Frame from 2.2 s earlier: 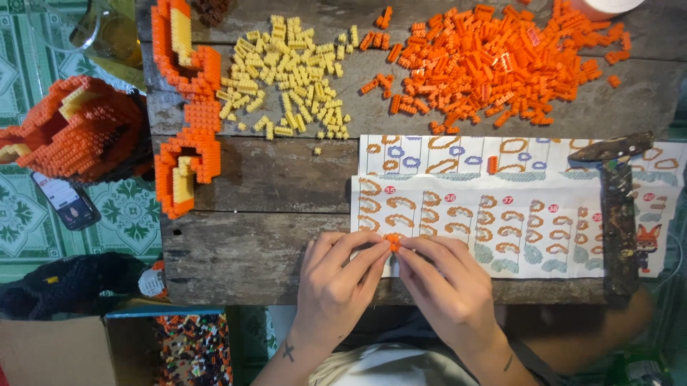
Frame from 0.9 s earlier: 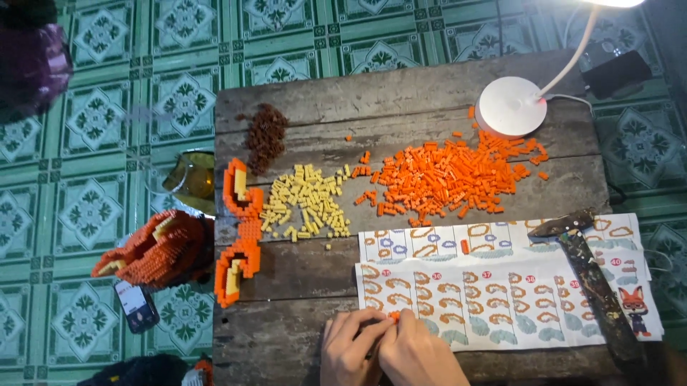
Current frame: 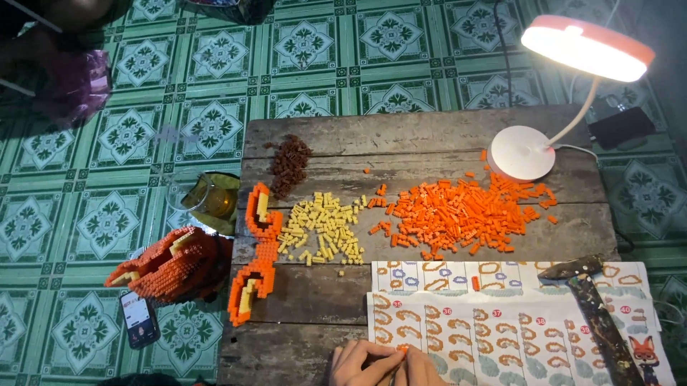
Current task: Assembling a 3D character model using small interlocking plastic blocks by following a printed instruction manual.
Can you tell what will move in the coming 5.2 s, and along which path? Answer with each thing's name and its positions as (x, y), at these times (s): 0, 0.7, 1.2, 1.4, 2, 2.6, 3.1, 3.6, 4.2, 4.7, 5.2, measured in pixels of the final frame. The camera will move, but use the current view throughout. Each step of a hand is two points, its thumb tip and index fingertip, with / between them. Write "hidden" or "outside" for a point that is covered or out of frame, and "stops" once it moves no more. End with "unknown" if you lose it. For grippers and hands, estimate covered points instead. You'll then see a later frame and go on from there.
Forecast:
left hand: (408, 356)/(406, 348) (399, 364)/(400, 350) (399, 364)/(399, 351) (398, 363)/(399, 351) (398, 364)/(399, 350) (393, 357)/(399, 351) (393, 365)/(404, 356) (401, 365)/(404, 358) (400, 365)/(399, 358) (398, 363)/(397, 357) (396, 360)/(395, 357)
right hand: (395, 358)/(401, 354) (412, 378)/(409, 358) (412, 369)/(410, 358) (412, 372)/(411, 358) (407, 375)/(405, 356) (413, 385)/(407, 356) (414, 238)/(411, 234) (411, 231)/(407, 224) (452, 365)/(443, 352) (422, 374)/(415, 365) (419, 372)/(414, 361)

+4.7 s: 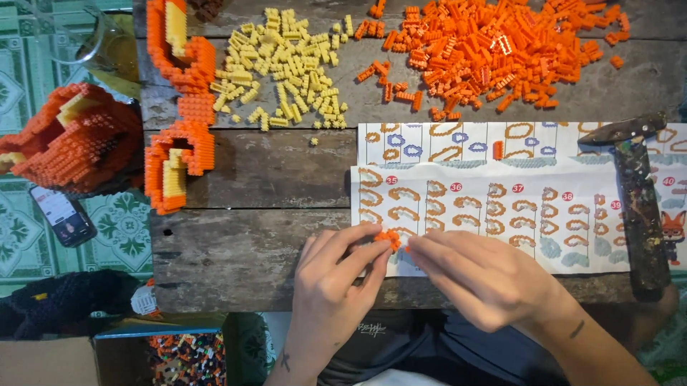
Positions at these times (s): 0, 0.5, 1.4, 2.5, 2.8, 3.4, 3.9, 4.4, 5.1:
small orange brick: hidden hidden hidden (423, 234) (403, 242) (402, 241) hidden hidden hidden
right hand: (420, 260)/(412, 251) (415, 259)/(410, 247) (408, 262)/(410, 249) (441, 255)/(429, 235) (425, 264)/(413, 242) (417, 256)/(412, 243) (409, 250)/(412, 239) (442, 185)/(425, 169) (415, 80)/(404, 71)

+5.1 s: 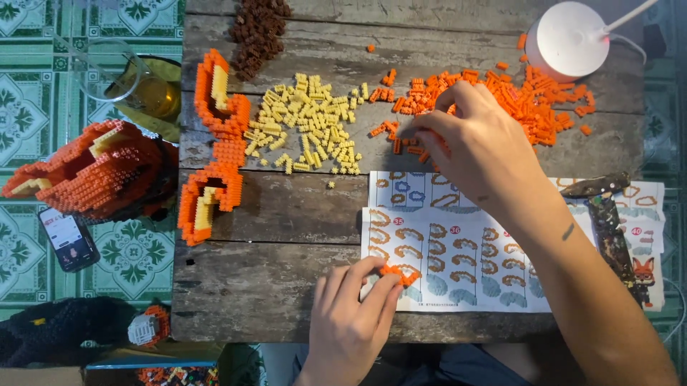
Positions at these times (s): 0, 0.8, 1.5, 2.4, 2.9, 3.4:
small orange brick: (401, 140) (404, 210) (407, 279) (408, 278) hidden hidden
left hand: (397, 287)/(394, 277) (383, 295)/(387, 279) (399, 286)/(393, 275) (399, 288)/(392, 276) (396, 287)/(390, 278) (392, 289)/(388, 283)
right hand: (417, 137)/(408, 129) (427, 236)/(438, 239) (423, 289)/(417, 277) (419, 292)/(418, 282) (411, 293)/(419, 279) (405, 143)/(407, 137)

